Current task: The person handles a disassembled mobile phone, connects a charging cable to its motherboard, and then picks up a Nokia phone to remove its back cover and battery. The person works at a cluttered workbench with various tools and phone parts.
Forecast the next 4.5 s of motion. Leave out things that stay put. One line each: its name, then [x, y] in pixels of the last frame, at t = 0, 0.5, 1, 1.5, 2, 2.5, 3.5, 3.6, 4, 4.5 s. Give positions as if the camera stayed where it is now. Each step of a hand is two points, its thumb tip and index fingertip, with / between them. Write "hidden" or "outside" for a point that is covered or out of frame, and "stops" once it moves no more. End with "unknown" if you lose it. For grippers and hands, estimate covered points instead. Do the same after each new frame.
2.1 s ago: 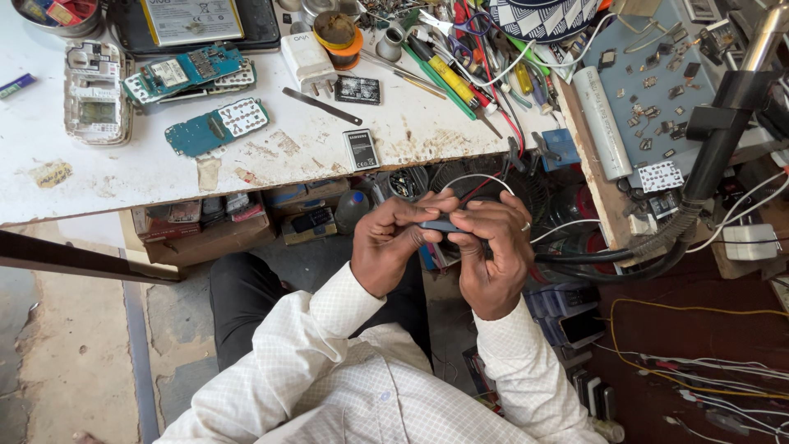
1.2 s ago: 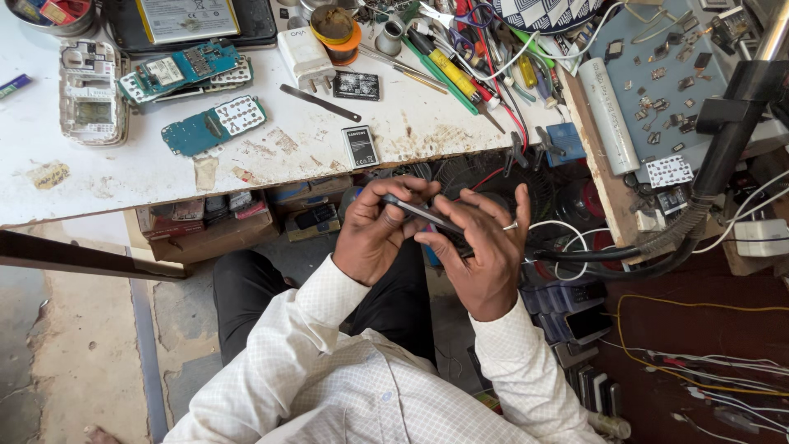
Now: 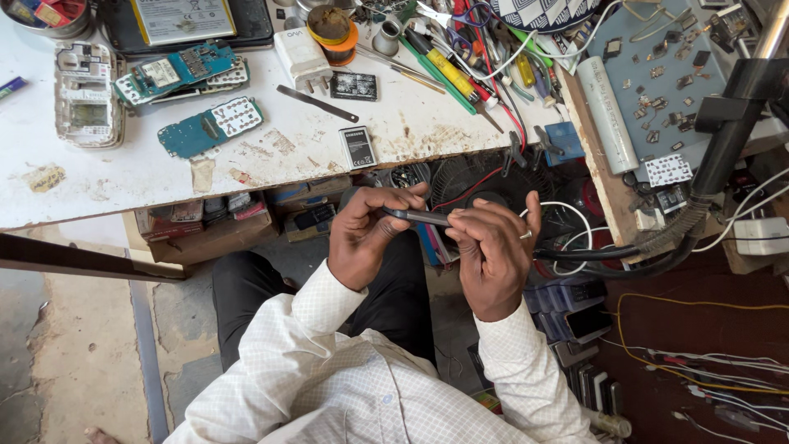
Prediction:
black and grey Nokia keypad phone: [427, 218] [423, 218] [422, 204] [435, 220] [439, 221] [440, 228] [434, 233] [434, 233] [427, 227] [459, 217]
white charging cable: [567, 207] [568, 208] [543, 203] [502, 293] [508, 298] [513, 306] [542, 243] [539, 247] [535, 248] [510, 301]
left hand: [407, 220]/[403, 208] [406, 220]/[393, 174] [411, 212]/[399, 171] [413, 222]/[426, 186] [414, 215]/[425, 204] [413, 222]/[428, 199] [429, 235]/[440, 221] [428, 234]/[439, 220] [422, 231]/[434, 214] [411, 207]/[423, 181]
right hand: [451, 227]/[457, 224] [430, 227]/[438, 214] [427, 218]/[441, 188] [455, 242]/[463, 191] [458, 243]/[456, 202] [467, 244]/[456, 215] [439, 239]/[451, 226] [441, 238]/[451, 227] [437, 231]/[444, 217] [456, 235]/[461, 189]

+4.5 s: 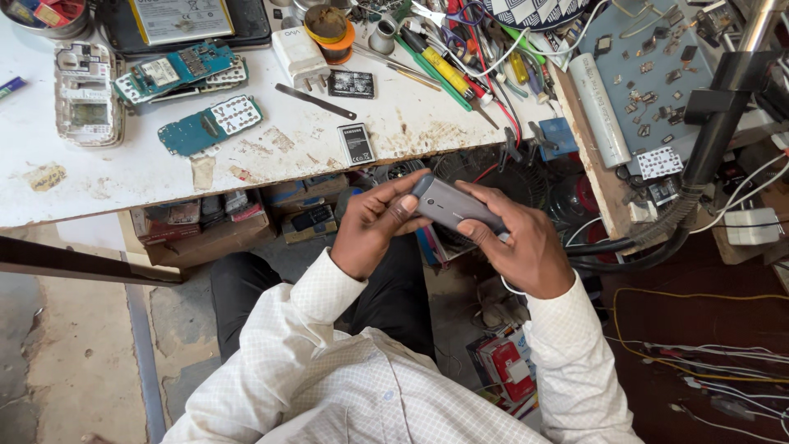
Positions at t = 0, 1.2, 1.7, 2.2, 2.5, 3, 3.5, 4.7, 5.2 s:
black and grey Nokia keypad phone: [459, 207] [453, 215] [444, 227] [452, 246] [439, 237] [446, 230] [435, 227] [445, 213] [419, 211]
white charging cable: [510, 289] hidden [532, 232] [514, 209] [513, 223] [530, 237] [534, 237] [552, 232] [533, 218]
left hand: [411, 199]/[423, 174] [424, 212]/[434, 189] [429, 234]/[431, 197] [436, 239]/[453, 230] [425, 233]/[440, 221] [408, 214]/[420, 192] [409, 213]/[418, 203] [426, 212]/[427, 196] [404, 205]/[374, 148]
right hand: [456, 224]/[461, 180] [455, 233]/[463, 191] [460, 238]/[473, 214] [478, 241]/[465, 215] [460, 260]/[451, 224] [453, 260]/[500, 179] [462, 260]/[476, 192] [473, 238]/[486, 239] [467, 245]/[469, 232]

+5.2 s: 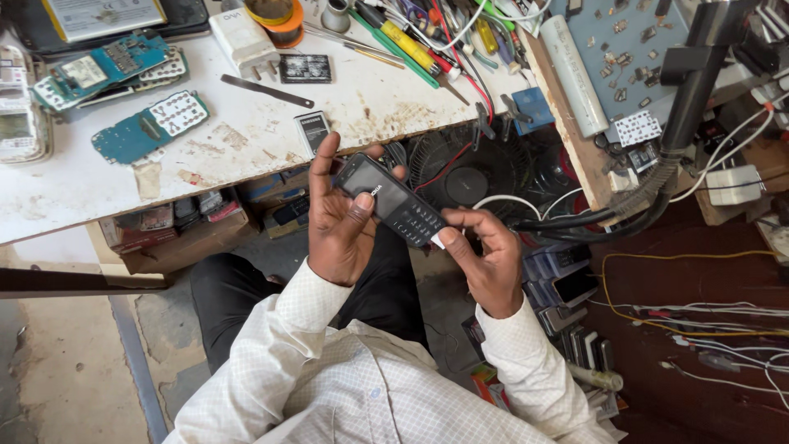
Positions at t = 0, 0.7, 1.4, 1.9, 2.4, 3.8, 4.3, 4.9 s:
black and grey Nokia keypad phone: [390, 201] [395, 206] [379, 206] [382, 203] [380, 208] [395, 175] [396, 135] [379, 96]
white charging cable: [508, 199] [547, 206] [516, 213] [523, 200] [518, 199] [496, 209] [503, 227] [412, 122]
left hand: [371, 197]/[335, 137] [391, 210]/[365, 161] [384, 220]/[353, 141] [385, 221]/[360, 143] [389, 227]/[361, 149] [389, 183]/[332, 108] [396, 177]/[333, 112] [325, 249]/[298, 197]
right hand: [443, 232]/[445, 217] [438, 245]/[451, 227] [411, 258]/[436, 217] [407, 260]/[425, 226] [412, 261]/[424, 225] [401, 219]/[431, 169] [406, 178]/[452, 116] [395, 139]/[431, 57]

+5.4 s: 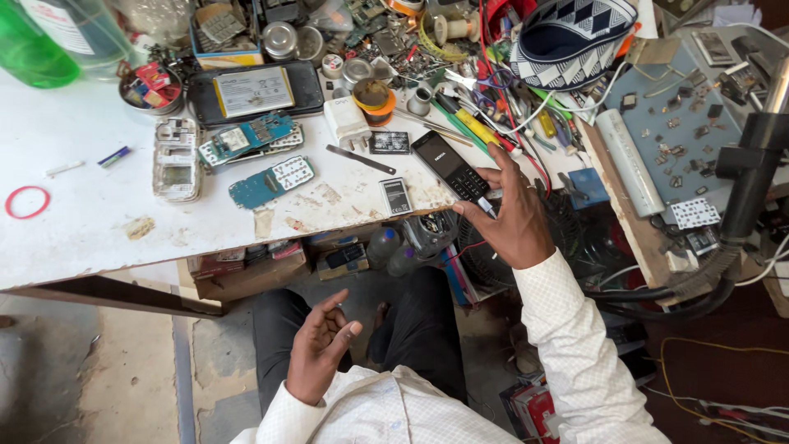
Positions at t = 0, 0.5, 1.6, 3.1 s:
white charging cable: [488, 208] [503, 273] stops
black and silver Samsung battery: [396, 195] [400, 197] [338, 192] [338, 192]
left hand: [357, 327]/[346, 293] [359, 320]/[364, 299] [343, 334]/[345, 310] [312, 210]/[303, 159]
right hand: [457, 209]/[496, 144] [399, 229]/[413, 179] [420, 228]/[404, 208] [393, 264]/[389, 256]

